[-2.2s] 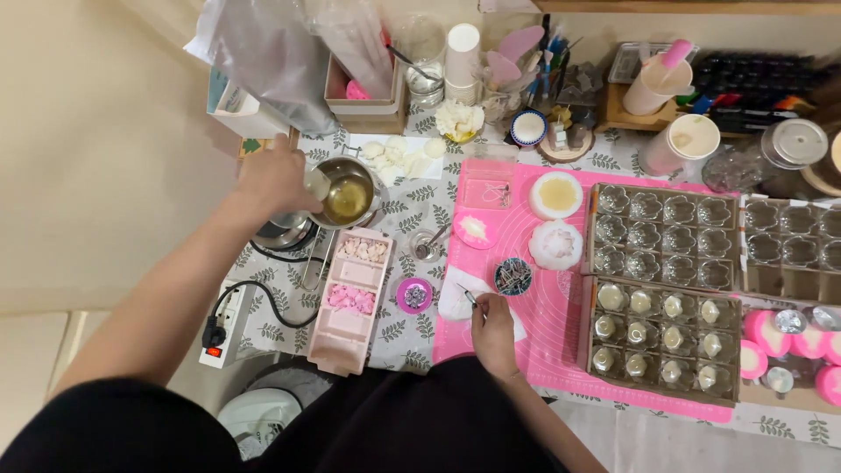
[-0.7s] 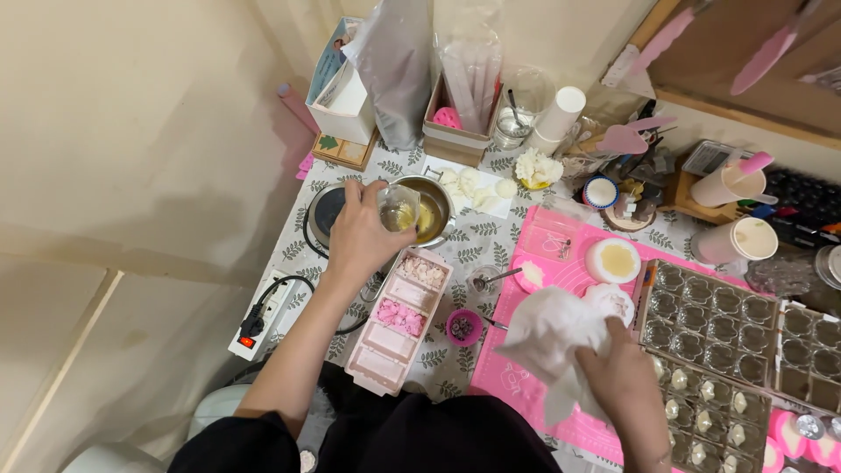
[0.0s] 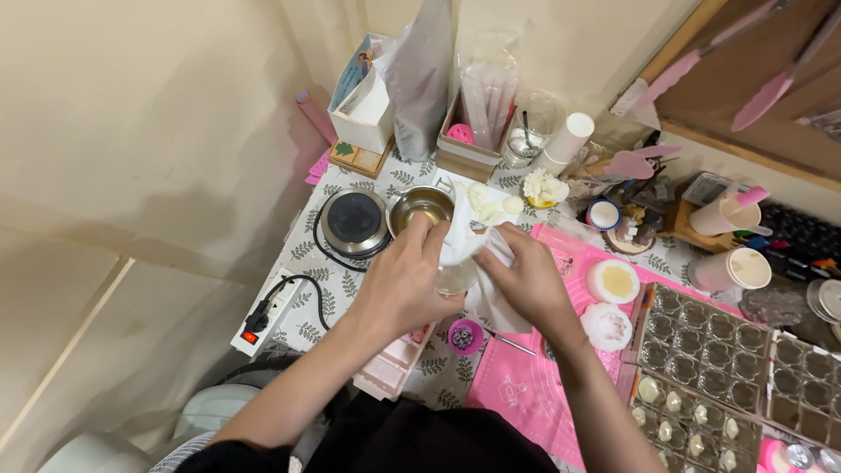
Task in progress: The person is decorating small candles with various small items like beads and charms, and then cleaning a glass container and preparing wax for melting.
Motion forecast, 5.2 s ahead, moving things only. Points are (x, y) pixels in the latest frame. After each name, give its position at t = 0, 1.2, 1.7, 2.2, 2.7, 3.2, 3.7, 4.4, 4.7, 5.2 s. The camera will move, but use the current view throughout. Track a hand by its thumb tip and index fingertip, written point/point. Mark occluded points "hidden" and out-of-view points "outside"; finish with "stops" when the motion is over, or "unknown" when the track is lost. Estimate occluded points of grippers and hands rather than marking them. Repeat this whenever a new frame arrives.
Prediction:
clear glass cup: (453, 276) (455, 260) (452, 251) (453, 262) (465, 260) (452, 257) (452, 268) (457, 265) (466, 263) (456, 263)
white paper tissue: (476, 263) (473, 299) (479, 298) (519, 280) (509, 294) (486, 303) (465, 305) (501, 306) (519, 308) (516, 308)
left hand: (456, 297)/(443, 223) (462, 285)/(456, 228) (457, 295)/(454, 230) (458, 292)/(442, 231) (469, 296)/(451, 230) (480, 301)/(460, 238) (473, 288)/(446, 241) (479, 298)/(452, 246) (479, 290)/(458, 241) (475, 290)/(438, 231)
right hand: (478, 251)/(479, 241) (473, 248)/(484, 252) (478, 265)/(479, 266) (526, 270)/(517, 275) (550, 277)/(531, 271) (502, 269)/(489, 275) (471, 263)/(482, 270) (520, 283)/(511, 278) (540, 300)/(537, 276) (533, 306)/(533, 277)

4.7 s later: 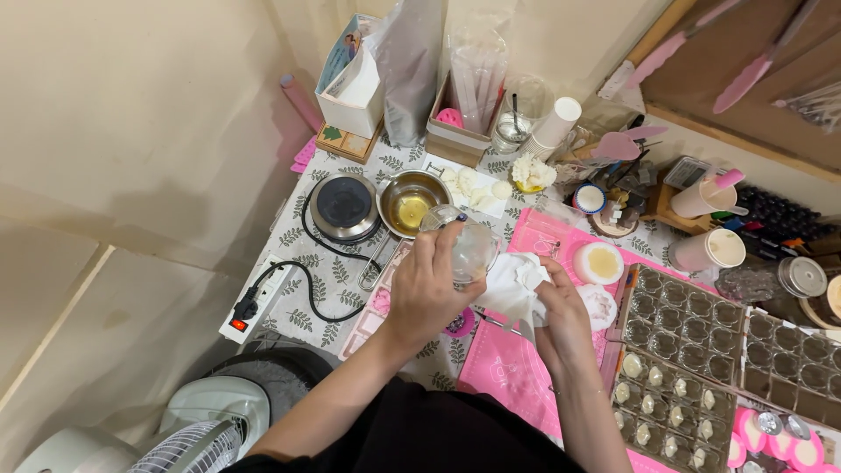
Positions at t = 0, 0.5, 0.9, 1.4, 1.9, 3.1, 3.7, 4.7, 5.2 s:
clear glass cup: (464, 246) (454, 246) (454, 267) (439, 268) (409, 259) (431, 254) (427, 260) (438, 261) (444, 262)
white paper tissue: (515, 289) (513, 289) (524, 298) (534, 304) (496, 390) (526, 408) stops
silver craft knife: (499, 325) (499, 325) (499, 325) (499, 325) (499, 325) (527, 249) (520, 248) (519, 258) (515, 260)
left hand: (477, 272)/(456, 224) (472, 272)/(435, 214) (430, 262)/(432, 218) (411, 263)/(421, 217) (421, 280)/(392, 216) (450, 273)/(429, 222) (453, 272)/(440, 218) (453, 273)/(461, 223) (458, 281)/(464, 226)
right hand: (535, 281)/(532, 258) (529, 288)/(528, 260) (544, 287)/(539, 269) (552, 291)/(535, 278) (500, 364)/(505, 354) (546, 253)/(539, 241) (537, 249)/(529, 244) (525, 264)/(521, 255) (522, 264)/(517, 258)

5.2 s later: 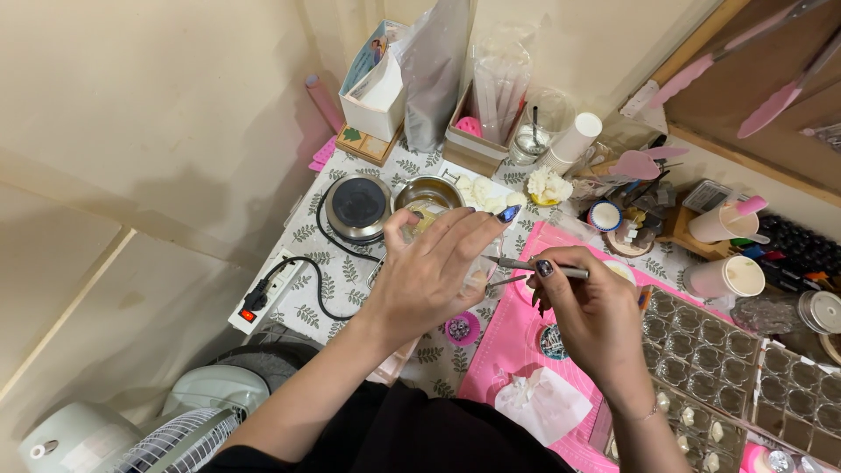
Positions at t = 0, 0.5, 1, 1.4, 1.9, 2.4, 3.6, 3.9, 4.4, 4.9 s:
silver craft knife: (536, 265) (535, 270) (535, 270) (532, 257) (524, 262) (523, 275) (525, 276) (524, 277) (516, 286) (534, 259)
left hand: (481, 279)/(495, 222) (484, 272)/(487, 224) (487, 265)/(470, 217) (497, 261)/(482, 215) (488, 265)/(483, 222) (491, 272)/(473, 227) (491, 275)/(468, 232) (487, 276)/(467, 234) (482, 275)/(466, 235) (485, 263)/(468, 225)
right hand: (544, 268)/(540, 263) (544, 272)/(537, 270) (535, 273)/(529, 271) (532, 263)/(535, 255) (529, 263)/(530, 259) (532, 272)/(525, 275) (529, 275)/(522, 276) (530, 273)/(524, 276) (521, 281)/(513, 287) (535, 263)/(535, 258)

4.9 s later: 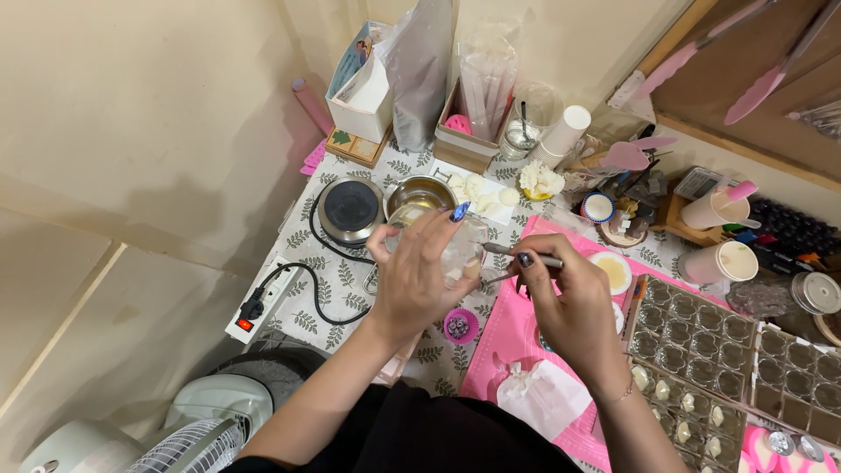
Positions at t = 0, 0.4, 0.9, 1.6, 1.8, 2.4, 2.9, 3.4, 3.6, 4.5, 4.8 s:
silver craft knife: (519, 255) (517, 262) (506, 276) (493, 233) (495, 234) (499, 229) (497, 229) (490, 226) (494, 233) (497, 240) (498, 239)
left hand: (473, 260)/(452, 223) (476, 263)/(454, 219) (480, 261)/(449, 217) (478, 287)/(449, 158) (484, 284)/(453, 158) (487, 290)/(458, 165) (478, 287)/(462, 167) (477, 288)/(462, 168) (476, 288)/(461, 168) (474, 265)/(467, 180) (473, 264)/(468, 181)
right hand: (522, 258)/(522, 253) (523, 260)/(522, 263) (518, 271)/(508, 276) (524, 257)/(515, 234) (528, 255)/(517, 236) (530, 248)/(521, 229) (525, 248)/(514, 229) (516, 247)/(508, 227) (517, 252)/(509, 233) (519, 250)/(515, 235) (518, 249)/(516, 236)

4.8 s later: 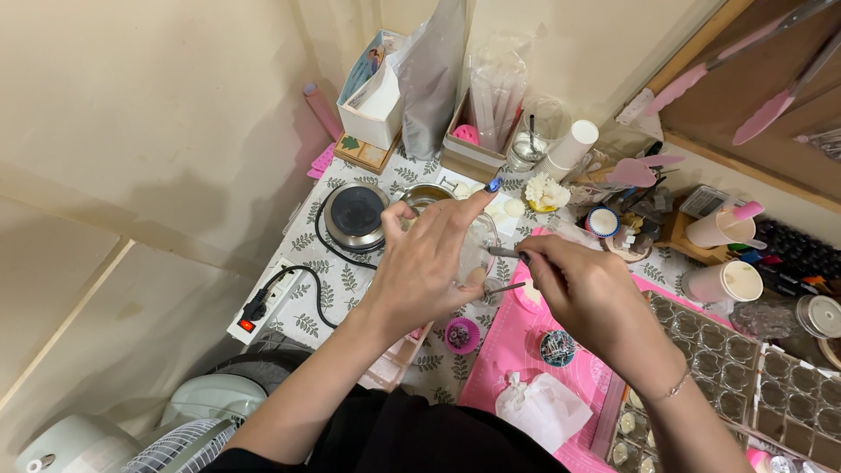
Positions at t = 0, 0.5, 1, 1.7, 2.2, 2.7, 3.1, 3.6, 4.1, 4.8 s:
clear glass cup: (473, 250) (472, 252) (457, 240) (448, 235) (449, 240) (445, 242) (444, 243) (454, 254) (454, 255) (483, 263)
silver craft knife: (507, 252) (504, 262) (502, 244) (510, 259) (536, 254) (508, 268) (545, 270) (505, 280) (564, 306) (479, 350)
left hand: (481, 275)/(483, 193) (480, 272)/(489, 199) (481, 278)/(435, 168) (477, 272)/(419, 167) (478, 278)/(421, 174) (477, 276)/(414, 175) (474, 278)/(411, 178) (477, 297)/(429, 186) (471, 299)/(426, 195) (483, 299)/(445, 215)
right hand: (527, 263)/(525, 250) (522, 268)/(521, 256) (529, 272)/(523, 251) (546, 286)/(534, 264) (563, 271)/(554, 247) (539, 295)/(527, 270) (572, 295)/(560, 271) (538, 283)/(527, 286) (588, 320)/(574, 318) (488, 366)/(496, 355)

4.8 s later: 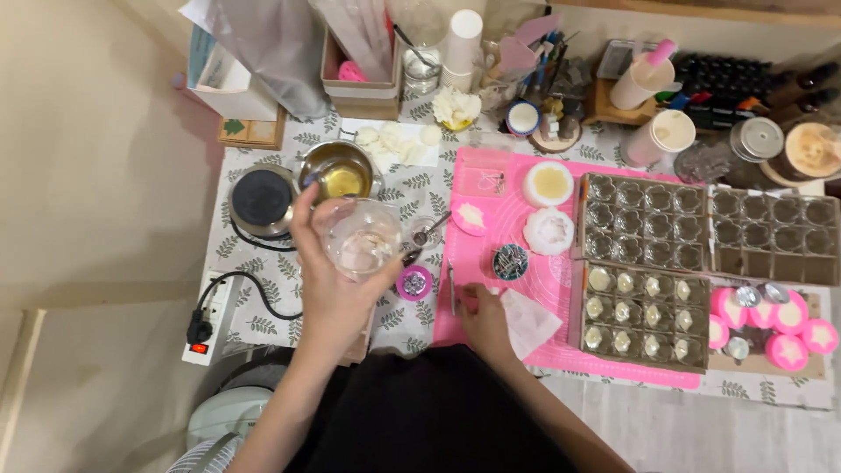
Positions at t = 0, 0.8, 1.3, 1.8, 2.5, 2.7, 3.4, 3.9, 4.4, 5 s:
clear glass cup: (361, 238) (410, 266) (416, 287) (319, 258) (382, 266) (353, 250) (420, 180) (414, 190) stops
white paper tissue: (528, 322) (486, 244) (480, 268) (447, 276) (446, 316) (463, 302) (500, 332) (496, 295) (469, 294) (482, 304)
left hand: (398, 263)/(316, 191) (462, 306)/(365, 215) (453, 333)/(379, 220) (362, 287)/(261, 205) (421, 293)/(332, 216) (394, 274)/(306, 201) (430, 203)/(400, 138) (499, 298)/(497, 247) (449, 303)/(461, 279) (453, 306)/(466, 300)
right hand: (461, 303)/(466, 290) (479, 295)/(470, 279) (493, 237)/(491, 233) (483, 288)/(469, 275) (479, 291)/(457, 291) (513, 289)/(490, 294) (537, 336)/(530, 320) (509, 282)/(494, 276) (471, 318)/(458, 283) (474, 313)/(472, 293)

